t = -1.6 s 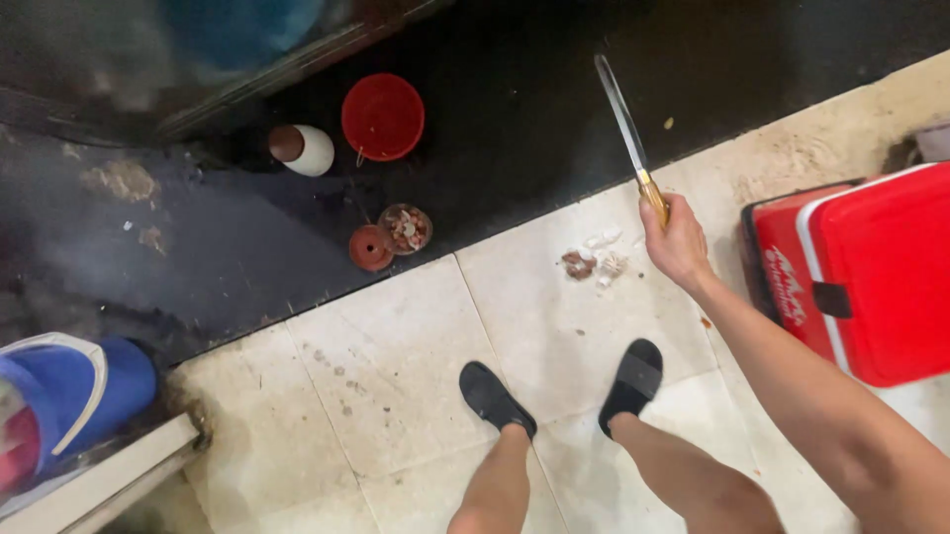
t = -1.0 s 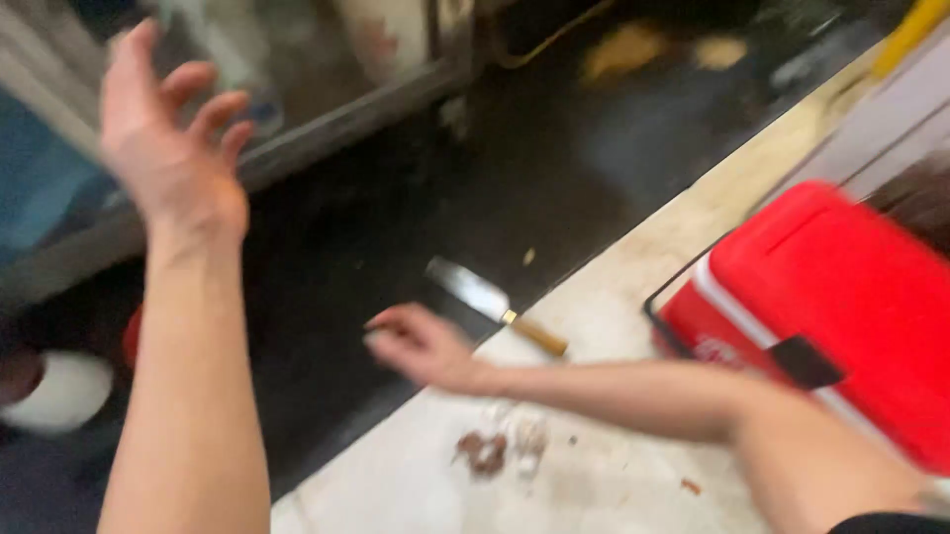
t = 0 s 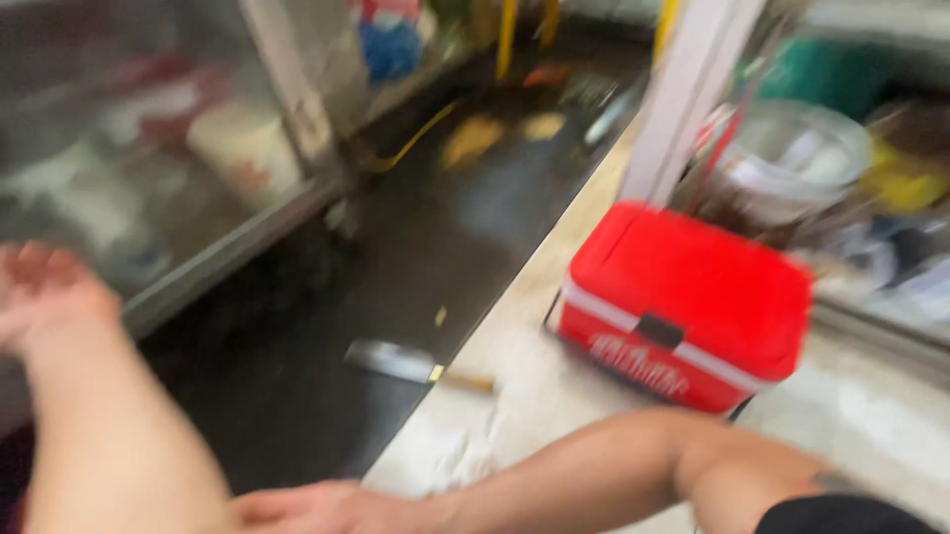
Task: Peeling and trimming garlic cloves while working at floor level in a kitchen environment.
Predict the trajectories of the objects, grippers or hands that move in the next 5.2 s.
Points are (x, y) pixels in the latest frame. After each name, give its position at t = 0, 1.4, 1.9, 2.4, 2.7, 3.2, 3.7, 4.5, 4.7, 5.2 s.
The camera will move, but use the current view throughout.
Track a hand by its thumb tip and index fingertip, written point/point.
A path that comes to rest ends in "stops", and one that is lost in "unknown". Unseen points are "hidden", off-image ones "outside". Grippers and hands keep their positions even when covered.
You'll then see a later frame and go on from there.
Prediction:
white garlic bulb: hidden (427, 441) (413, 468) (432, 448) (444, 434) (438, 442) (432, 450) (441, 448) (442, 432) (471, 396)
left hand: outside/(12, 255) (453, 448)/(435, 438) (433, 459)/(411, 449) (390, 426)/(435, 419) (418, 427)/(456, 420) (416, 442)/(451, 444) (411, 439)/(442, 443) (422, 440)/(454, 444) (421, 425)/(459, 422) (431, 403)/(478, 406)

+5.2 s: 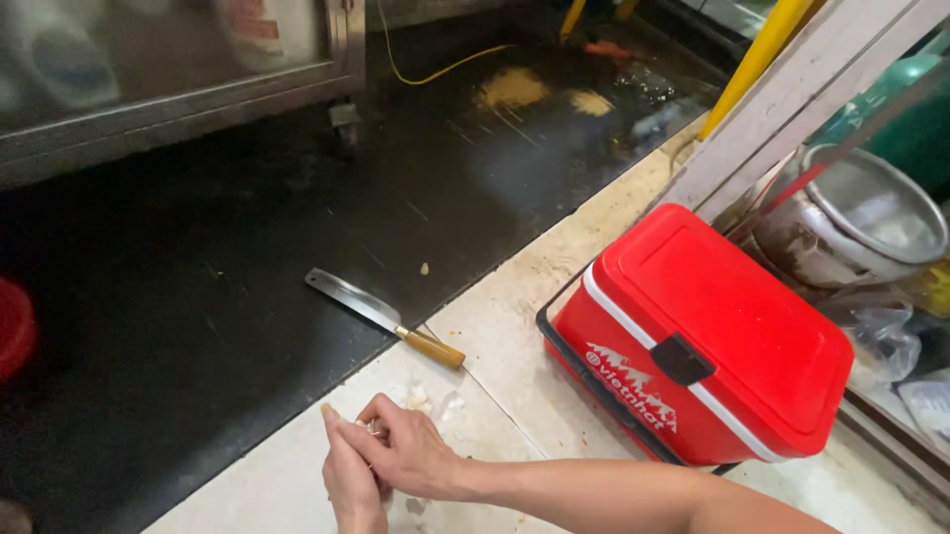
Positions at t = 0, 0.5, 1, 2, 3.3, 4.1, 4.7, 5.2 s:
white garlic bulb: (374, 430) (353, 467) (345, 465) (392, 468) (375, 487) (385, 486) stops
left hand: (327, 419)/(384, 435) (351, 411)/(381, 409) (298, 474)/(354, 452) (363, 466)/(398, 479) (356, 479)/(380, 493) (346, 451)/(393, 470) (358, 428)/(394, 445) (364, 478)/(400, 485)
right hand: (345, 428)/(363, 429) (362, 427)/(369, 436) (402, 473)/(408, 464) (380, 441)/(394, 470) (398, 433)/(400, 457) (359, 469)/(360, 468) (372, 439)/(372, 459) (398, 428)/(392, 468)

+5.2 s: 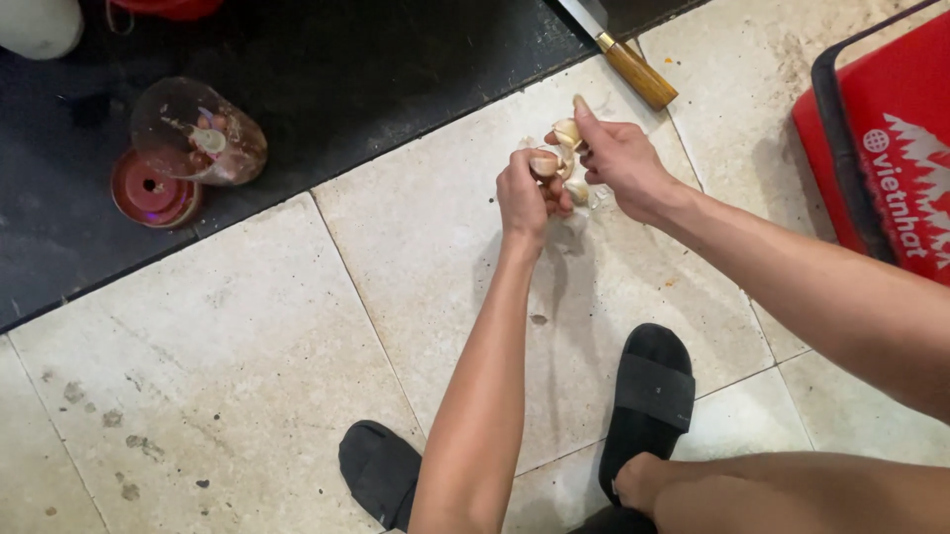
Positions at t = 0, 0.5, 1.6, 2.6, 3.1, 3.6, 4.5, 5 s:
cleaver knife with wooden handle: (592, 28) (592, 28) (592, 28) (592, 28) (592, 28) (592, 28) (558, 43) (563, 165)
left hand: (525, 143)/(560, 169) (559, 158)/(569, 184) (555, 132)/(563, 149) (525, 132)/(555, 168) (531, 137)/(546, 156) (548, 148)/(555, 165) (483, 117)/(489, 107) (500, 100)/(512, 92)
right hand: (584, 104)/(558, 147) (571, 156)/(560, 176) (561, 119)/(568, 143) (546, 125)/(544, 156) (579, 129)/(583, 133) (552, 132)/(550, 167) (598, 120)/(622, 100) (535, 110)/(546, 62)

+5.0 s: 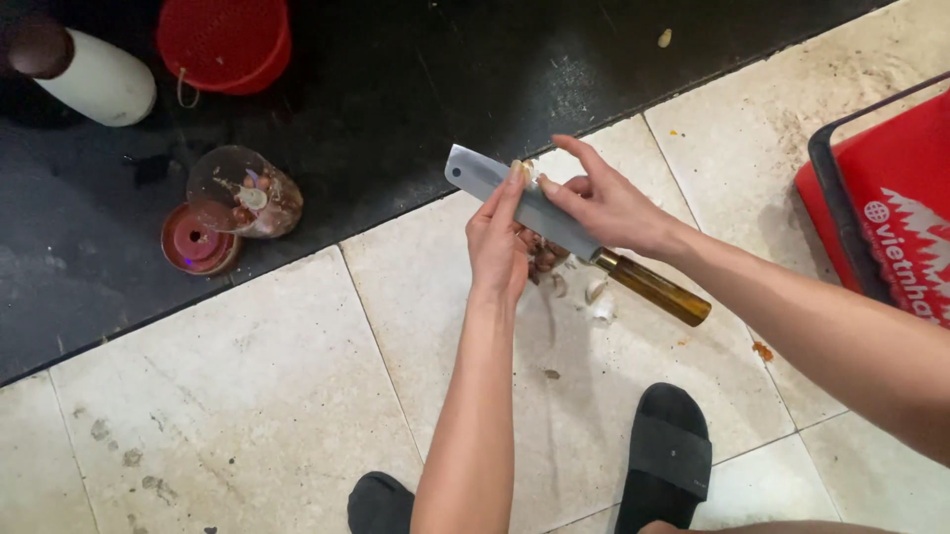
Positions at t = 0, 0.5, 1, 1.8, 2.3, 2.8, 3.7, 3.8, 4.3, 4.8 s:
cleaver knife with wooden handle: (572, 237) (610, 229) (568, 220) (566, 202) (570, 199) (587, 202) (610, 226) (604, 225) stops
garlic clove: (525, 172) (505, 180) (518, 167) (520, 153) (519, 151) (519, 167) (514, 171) (517, 170) (524, 172) (525, 173)
left hand: (513, 178)/(525, 169) (492, 185)/(503, 169) (498, 192)/(508, 174) (496, 184)/(503, 167) (488, 173)/(496, 157) (510, 175)/(511, 167) (497, 181)/(502, 156) (500, 181)/(504, 155) (509, 180)/(516, 157) (504, 179)/(516, 155)
right hand: (546, 187)/(555, 143) (559, 181)/(553, 193) (527, 226)/(525, 147) (540, 221)/(523, 145) (547, 201)/(522, 142) (568, 177)/(526, 182) (565, 197)/(541, 176) (567, 198)/(535, 162) (566, 193)/(525, 168) (573, 199)/(534, 169)

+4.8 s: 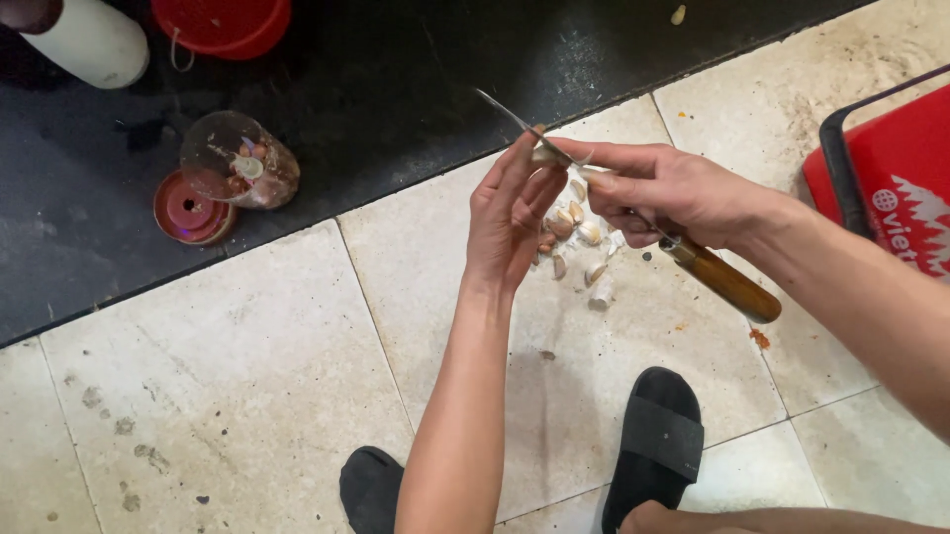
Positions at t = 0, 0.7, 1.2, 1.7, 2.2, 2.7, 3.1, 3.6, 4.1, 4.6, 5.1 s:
cleaver knife with wooden handle: (626, 208) (619, 212) (637, 196) (620, 212) (624, 206) (628, 202) (644, 177) (674, 203) (691, 207) (690, 202) (676, 204)
clear chopper cup with shallots: (240, 160) (240, 160) (240, 160) (240, 160) (240, 160) (240, 160) (240, 160) (240, 160) (240, 160) (339, 138) (342, 134)
garlic clove: (542, 153) (532, 152) (529, 154) (535, 153) (533, 154) (547, 169) (533, 168) (484, 169) (254, 164) hidden hidden
left hand: (520, 159)/(534, 133) (525, 164)/(523, 136) (521, 170)/(521, 136) (528, 172)/(530, 147) (539, 168)/(531, 140) (547, 184)/(545, 153) (524, 174)/(544, 147) (469, 169)/(478, 153) (266, 157)/(255, 164) (389, 166)/(375, 149) (568, 189)/(567, 179)
right hand: (594, 183)/(553, 148) (581, 193)/(544, 142) (602, 168)/(564, 129) (588, 184)/(547, 150) (598, 175)/(553, 146) (609, 173)/(557, 158) (632, 143)/(579, 145) (617, 164)/(596, 142) (629, 167)/(620, 147) (634, 157)/(623, 140) (620, 166)/(620, 138)

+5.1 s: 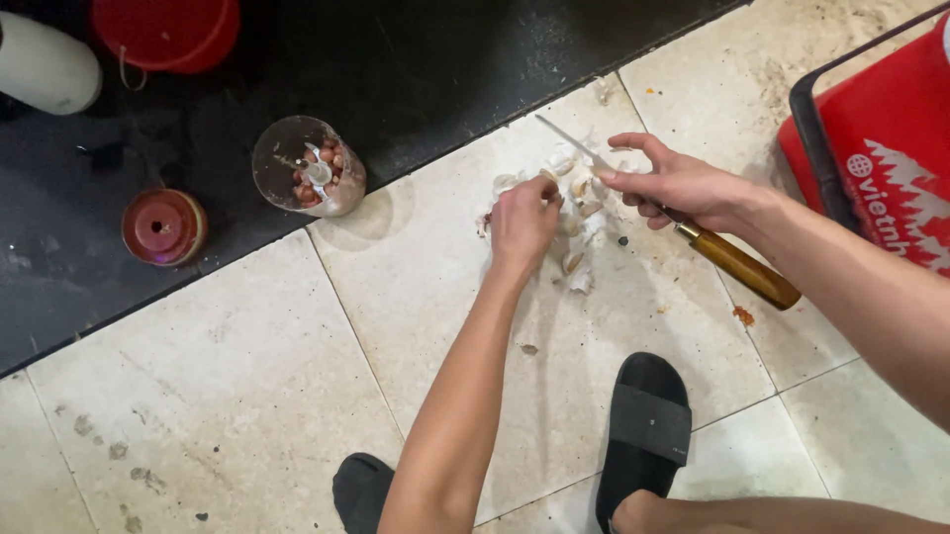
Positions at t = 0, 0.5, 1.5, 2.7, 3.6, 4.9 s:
cleaver knife with wooden handle: (663, 211) (602, 219) (581, 194) (643, 158) (598, 215) (590, 208)
garlic clove: (549, 188) (538, 163) hidden (530, 160) (512, 151) (509, 149)
left hand: (556, 199)/(555, 188) (520, 181)/(529, 169) (517, 175)/(522, 167) (513, 169)/(525, 145) (502, 166)/(516, 153) (500, 172)/(516, 159)
right hand: (605, 176)/(605, 146) (562, 223)/(550, 146) (544, 213)/(531, 134) (618, 120)/(589, 136) (557, 210)/(522, 157) (551, 215)/(521, 160)

